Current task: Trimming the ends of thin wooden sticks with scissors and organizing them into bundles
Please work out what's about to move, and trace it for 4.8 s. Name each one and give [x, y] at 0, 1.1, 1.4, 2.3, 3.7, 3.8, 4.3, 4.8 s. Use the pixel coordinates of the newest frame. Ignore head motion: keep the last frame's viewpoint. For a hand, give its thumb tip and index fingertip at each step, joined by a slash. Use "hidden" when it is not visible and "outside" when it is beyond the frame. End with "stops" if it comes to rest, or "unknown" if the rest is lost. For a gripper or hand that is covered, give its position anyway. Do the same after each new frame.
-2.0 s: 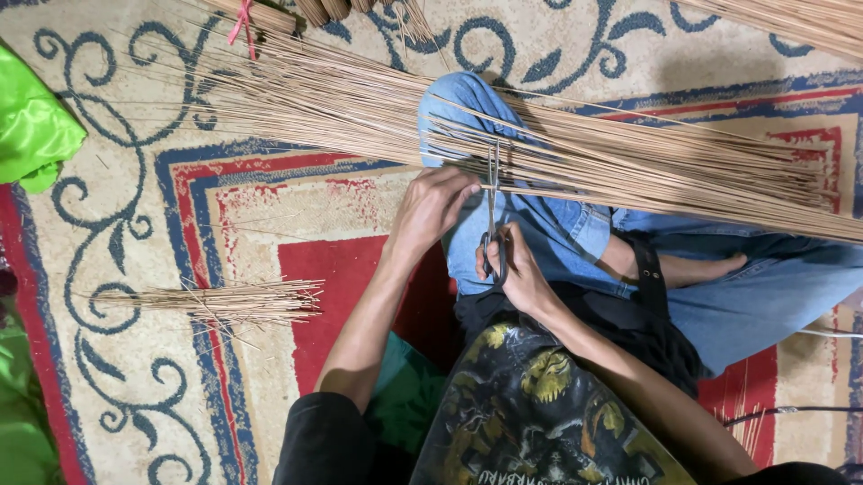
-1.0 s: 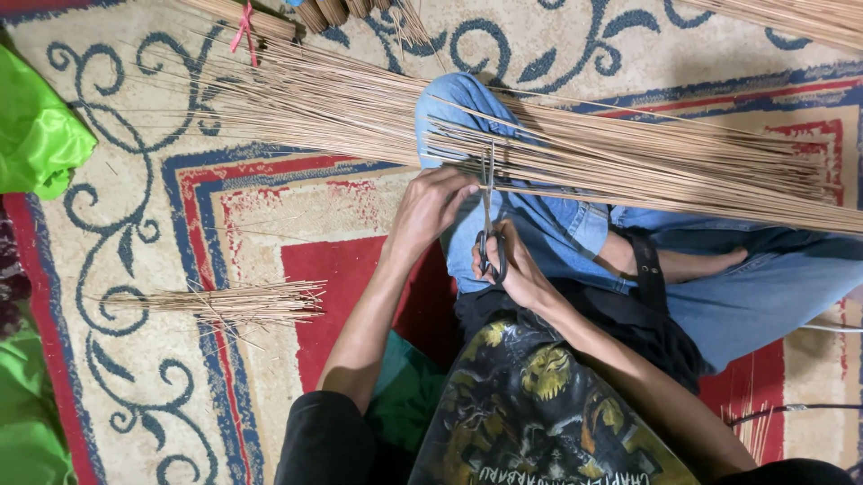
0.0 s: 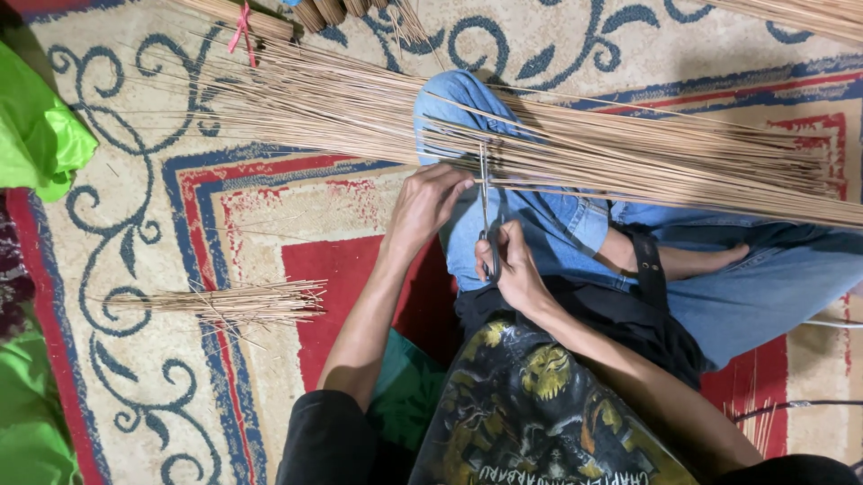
black-handled scissors: [487, 221] [541, 191] [555, 135] [489, 36] [499, 42] stops
bunch of long thin sticks: [647, 176] [647, 176] [647, 176] [647, 176] [638, 190] [647, 203] [648, 213] [654, 209]
short stick offcuts: hidden [450, 165] [459, 156] [381, 37] hidden hidden hidden hidden
left hand: [472, 184]/[478, 185] [446, 171]/[456, 165] [458, 161]/[465, 154] [373, 17]/[374, 19] [487, 176]/[490, 97] [503, 199]/[527, 111] [551, 196]/[555, 184] [546, 208]/[543, 196]
right hand: [481, 240]/[489, 246] [529, 218]/[527, 216] [551, 161]/[562, 147] [503, 48]/[503, 42] [537, 197]/[548, 119] [555, 213]/[567, 160] [592, 207]/[596, 202] [565, 217]/[570, 195]

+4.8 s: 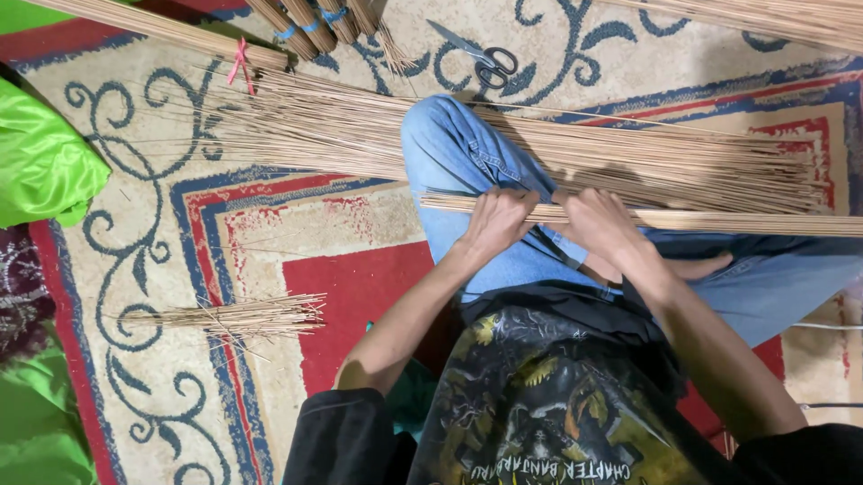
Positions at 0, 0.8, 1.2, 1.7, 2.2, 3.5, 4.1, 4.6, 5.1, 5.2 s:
left hand: [533, 220]/[529, 209] [471, 211]/[469, 179] [477, 219]/[474, 212] [477, 215]/[473, 215] [475, 212]/[471, 212] [473, 210]/[470, 208] [469, 211]/[470, 209] [471, 208]/[474, 206] [470, 211]/[468, 209] [477, 216]/[477, 213]
right hand: [550, 229]/[555, 207] [517, 211]/[512, 195] [506, 213]/[506, 210] [500, 219]/[502, 216] [502, 216]/[502, 213] [503, 222]/[501, 210] [510, 217]/[503, 213] [510, 214]/[507, 210] [515, 219]/[510, 211] [516, 222]/[509, 214]

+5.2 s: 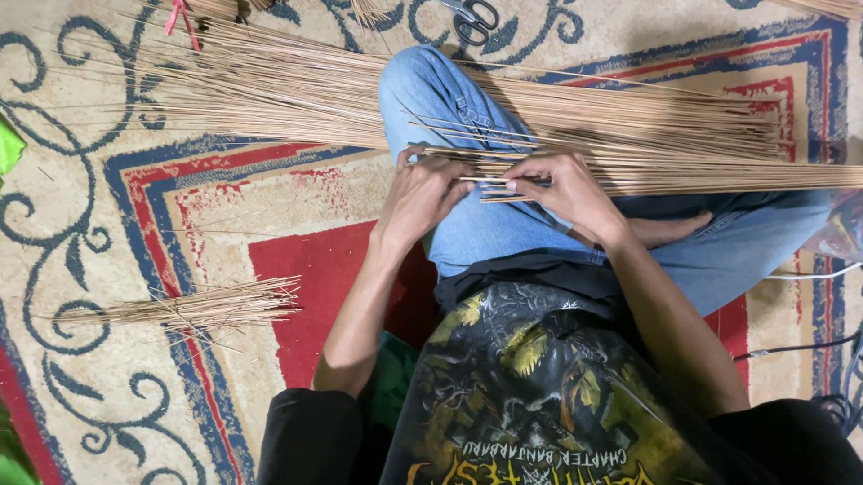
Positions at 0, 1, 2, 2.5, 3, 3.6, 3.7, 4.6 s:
black-handled scissors: [467, 15] [467, 15] [489, 21] [549, 183] [506, 245] [538, 268] [541, 255] [487, 229]
bunch of long thin sticks: [641, 175] [636, 165] [649, 133] [634, 156] [652, 176] stops
left hand: [471, 184]/[470, 181] [476, 154]/[474, 157] [480, 93]/[472, 99] [478, 149]/[470, 155] [466, 185]/[462, 184] [461, 187]/[456, 187] [462, 190]/[456, 190] [463, 200]/[459, 204]
right hand: [513, 188]/[505, 181] [504, 67]/[501, 70] [494, 60]/[490, 49] [585, 194]/[535, 236] [512, 262]/[500, 295] [559, 289]/[531, 322] [559, 268]/[530, 306] [488, 240]/[482, 274]

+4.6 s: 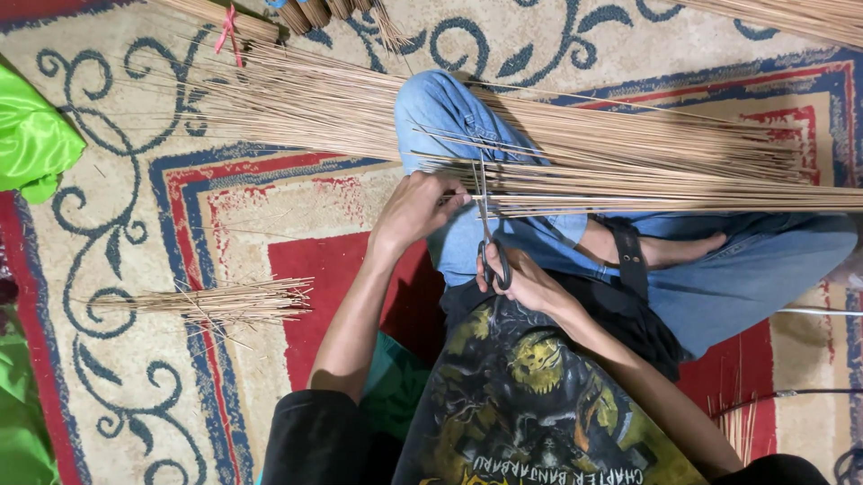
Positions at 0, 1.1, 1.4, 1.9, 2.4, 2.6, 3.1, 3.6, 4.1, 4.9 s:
black-handled scissors: [487, 232] [483, 234] [483, 234] [483, 235] [485, 237] [485, 238] [530, 230] [549, 90] [525, 39] [523, 40]
bunch of long thin sticks: [645, 190] [642, 191] [638, 191] [635, 191] [636, 189] [635, 191] [605, 205] stops
short stick offcuts: hidden hidden hidden hidden hidden hidden [458, 205] [431, 135] [399, 53] hidden
left hand: [464, 201]/[460, 206] [466, 200]/[462, 205] [466, 201]/[464, 206] [466, 202]/[465, 207] [461, 200]/[464, 205] [464, 198]/[466, 201] [460, 207]/[458, 213] [436, 128]/[444, 132] [401, 56]/[409, 63] outside
right hand: [485, 240]/[480, 275] [479, 243]/[476, 277] [481, 241]/[475, 277] [481, 240]/[477, 277] [478, 252]/[482, 282] [481, 252]/[485, 283] [535, 245]/[506, 266] [532, 111]/[533, 124] [526, 36]/[537, 32] [401, 18]/[398, 11]

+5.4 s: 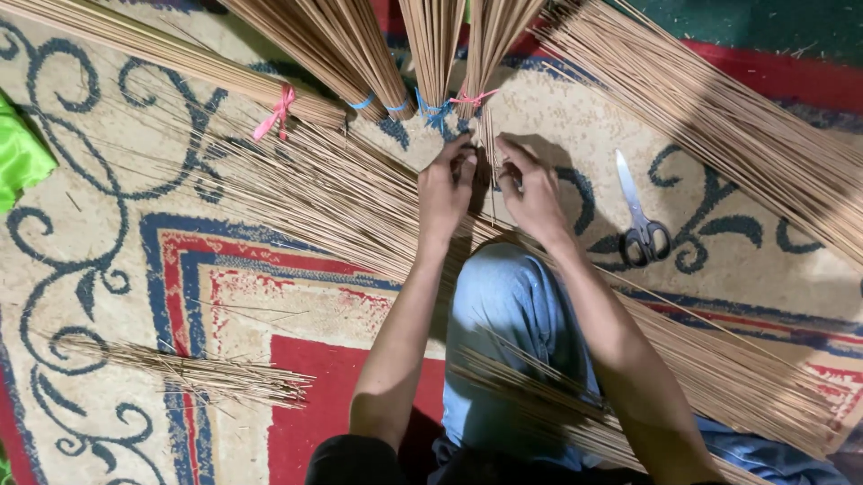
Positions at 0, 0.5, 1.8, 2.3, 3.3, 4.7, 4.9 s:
bunch of long thin sticks: [607, 428] [607, 428] outside outside outside outside outside
left hand: [474, 158]/[471, 136] [578, 414]/[577, 367] outside [593, 444]/[589, 436] [521, 453]/[511, 448] [521, 433]/[515, 435] [527, 470]/[553, 441]
right hand: [508, 170]/[495, 143] [582, 410]/[605, 339] outside [636, 481]/[643, 463] outside outside/[572, 465] outside/[572, 458]

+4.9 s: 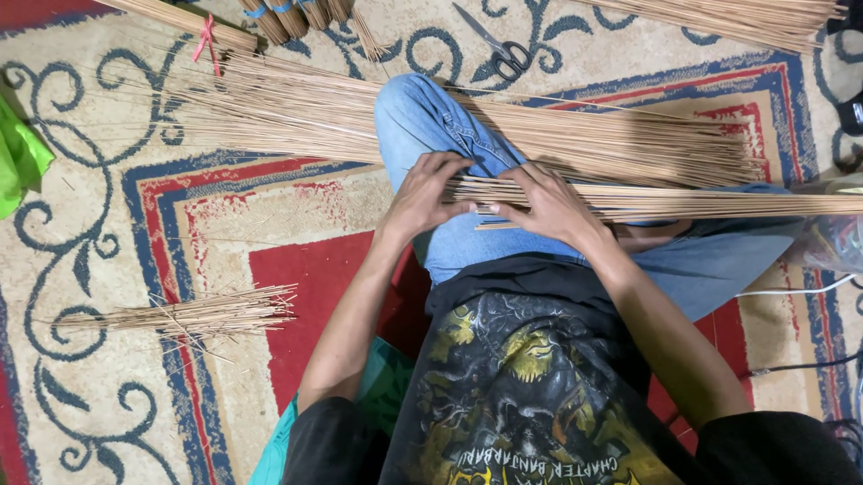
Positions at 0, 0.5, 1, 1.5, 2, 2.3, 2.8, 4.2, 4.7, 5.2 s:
black-handled scissors: [498, 48] [498, 48] [498, 48] [498, 48] [498, 48] [498, 48] [498, 48] [534, 102] [542, 157] [542, 173]
bunch of long thin sticks: [645, 203] [644, 203] [642, 201] [641, 204] [638, 205] [636, 211] [627, 215] [627, 215] [612, 215] [613, 211]
left hand: [471, 209]/[474, 162] [458, 199]/[463, 193] [462, 194]/[465, 188] [458, 207]/[459, 194] [458, 192]/[457, 190] [469, 202]/[460, 185] [489, 97]/[470, 112] [484, 86]/[484, 77] [469, 219]/[461, 213] [464, 207]/[458, 214]
right hand: [496, 211]/[499, 179] [507, 232]/[498, 183] [509, 228]/[502, 182] [503, 229]/[505, 188] [513, 199]/[509, 193] [510, 202]/[505, 204] [508, 131]/[505, 129] [536, 127]/[530, 135] [561, 180]/[520, 195] [561, 195]/[519, 207]

